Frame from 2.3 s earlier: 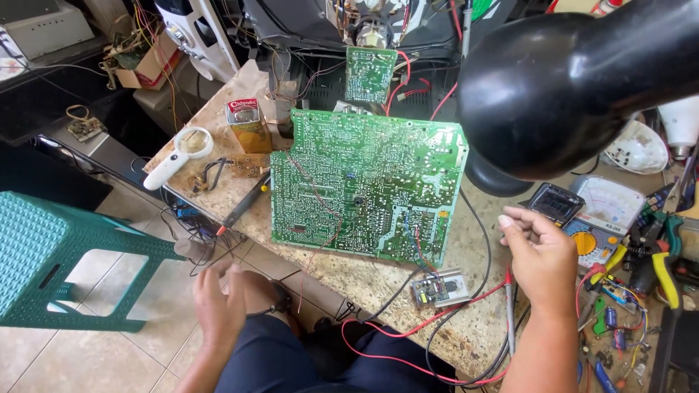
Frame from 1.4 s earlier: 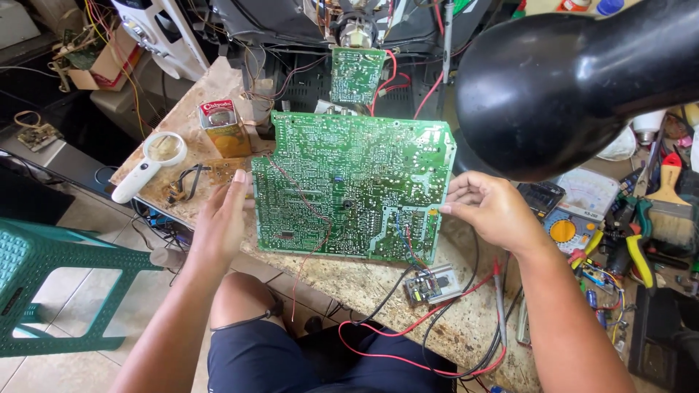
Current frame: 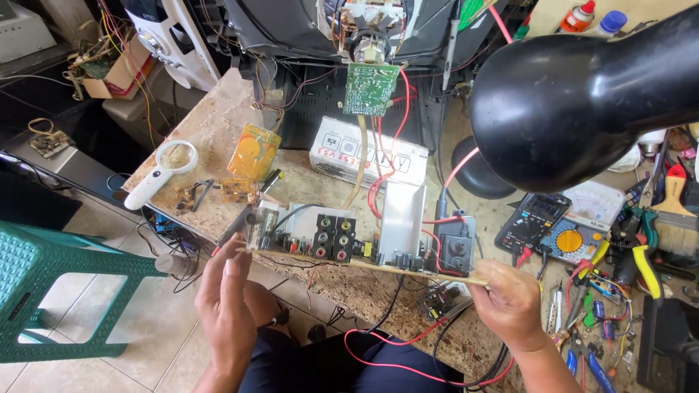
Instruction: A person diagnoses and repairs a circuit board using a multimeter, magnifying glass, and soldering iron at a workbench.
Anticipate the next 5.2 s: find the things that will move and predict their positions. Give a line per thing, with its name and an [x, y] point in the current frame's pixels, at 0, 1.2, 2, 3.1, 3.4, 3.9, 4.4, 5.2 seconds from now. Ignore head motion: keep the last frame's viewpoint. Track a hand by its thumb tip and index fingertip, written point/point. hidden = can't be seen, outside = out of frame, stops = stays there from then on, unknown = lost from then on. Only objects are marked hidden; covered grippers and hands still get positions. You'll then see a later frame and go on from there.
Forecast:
large green and yellow circuit board: [366, 249] [385, 305] [336, 310] [374, 326] [357, 327] [350, 321] [358, 251] [362, 207]
left hand: [235, 261]/[239, 240] [237, 305]/[238, 269] [230, 320]/[208, 322] [229, 312]/[240, 289] [222, 308]/[233, 287] [220, 309]/[232, 290] [223, 251]/[233, 251] [264, 185]/[265, 205]
right hand: [465, 275]/[468, 271] [472, 295]/[480, 289] [455, 285]/[458, 281] [513, 355]/[503, 341] [477, 314]/[477, 300] [462, 292]/[456, 288] [476, 276]/[462, 259] [461, 224]/[455, 215]

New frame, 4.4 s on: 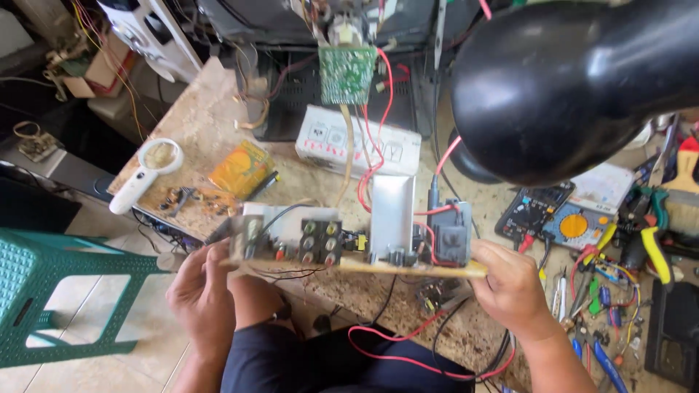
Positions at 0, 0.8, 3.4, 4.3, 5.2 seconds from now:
large green and yellow circuit board: [355, 242] [350, 197] stops
left hand: [214, 250]/[225, 249] [252, 180]/[255, 200] [280, 297]/[276, 293] [282, 308]/[273, 297] [169, 282]/[182, 295]
right hand: [476, 264]/[462, 247] [460, 210]/[454, 200] [478, 374]/[509, 348] [437, 381]/[476, 340] [453, 375]/[507, 343]

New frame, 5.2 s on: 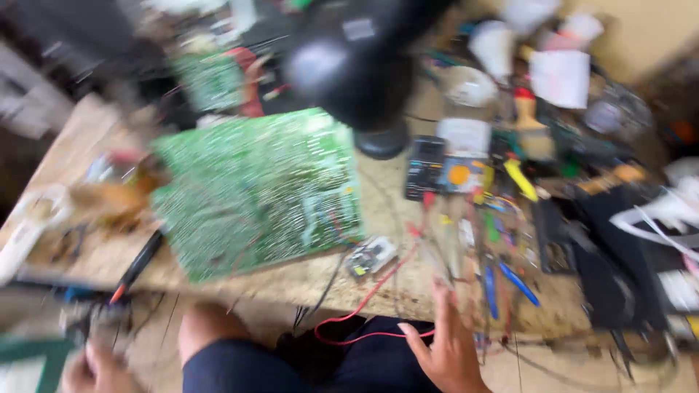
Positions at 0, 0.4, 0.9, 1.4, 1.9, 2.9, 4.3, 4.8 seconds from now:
black power plug with cord: [79, 322] outside outside outside outside stops
black soldering iron with metal tip: [589, 245] [589, 245] [589, 245] [589, 245] [589, 245] [589, 245] [364, 236] [363, 233]
thin red jumper wire: [265, 227] [265, 227] [265, 227] [265, 227] [265, 227] [265, 227] [221, 199] [220, 200]
left hand: [96, 343]/[116, 353] outside [11, 232]/[1, 228] [4, 225]/outside outside [245, 269]/[232, 270] [283, 225]/[277, 228] [278, 220]/[276, 229]
right hand: [403, 328]/[436, 283] [406, 324]/[430, 282] [409, 328]/[438, 281] [395, 340]/[427, 295] [390, 344]/[416, 296] [536, 288]/[551, 283] [376, 255]/[376, 238] [370, 247]/[372, 232]

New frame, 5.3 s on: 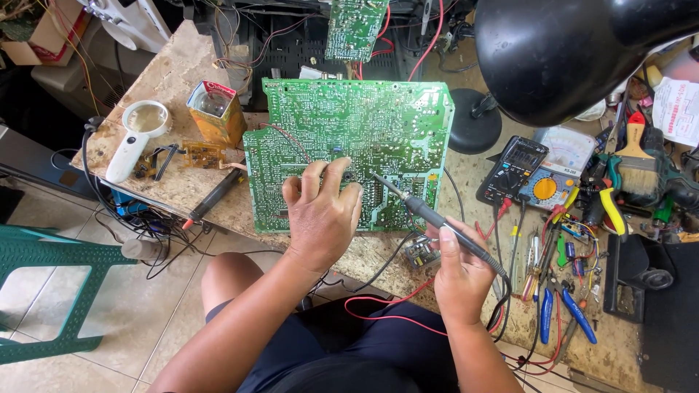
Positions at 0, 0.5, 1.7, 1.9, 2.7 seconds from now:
black soldering iron with metal tip: [437, 221] [461, 230] [697, 374] [696, 341] [671, 329]
left hand: [355, 188]/[351, 199] [337, 192]/[328, 191] unknown
right hand: [445, 236]/[447, 221] [474, 253]/[475, 236] outside outside [583, 277]/[586, 268]

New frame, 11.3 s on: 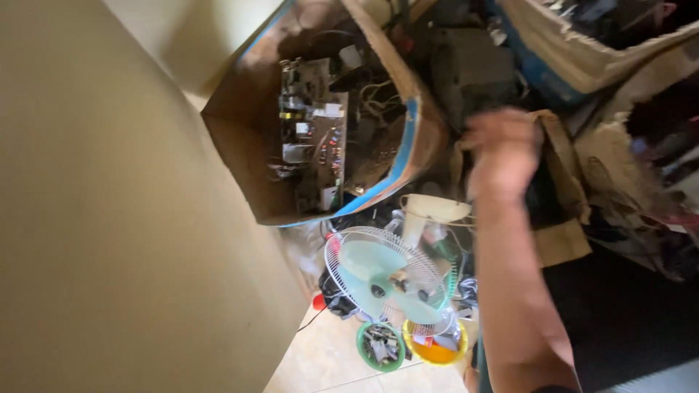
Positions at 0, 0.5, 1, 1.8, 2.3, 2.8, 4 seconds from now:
dusty brown circuit board: [315, 136] [317, 141] [325, 117] [502, 272] [406, 215] [697, 352] hidden
right hand: [492, 132]/[490, 131] [335, 133]/[338, 140] [363, 114]/[357, 118] [519, 304]/[508, 241] [454, 180]/[436, 183] outside unknown

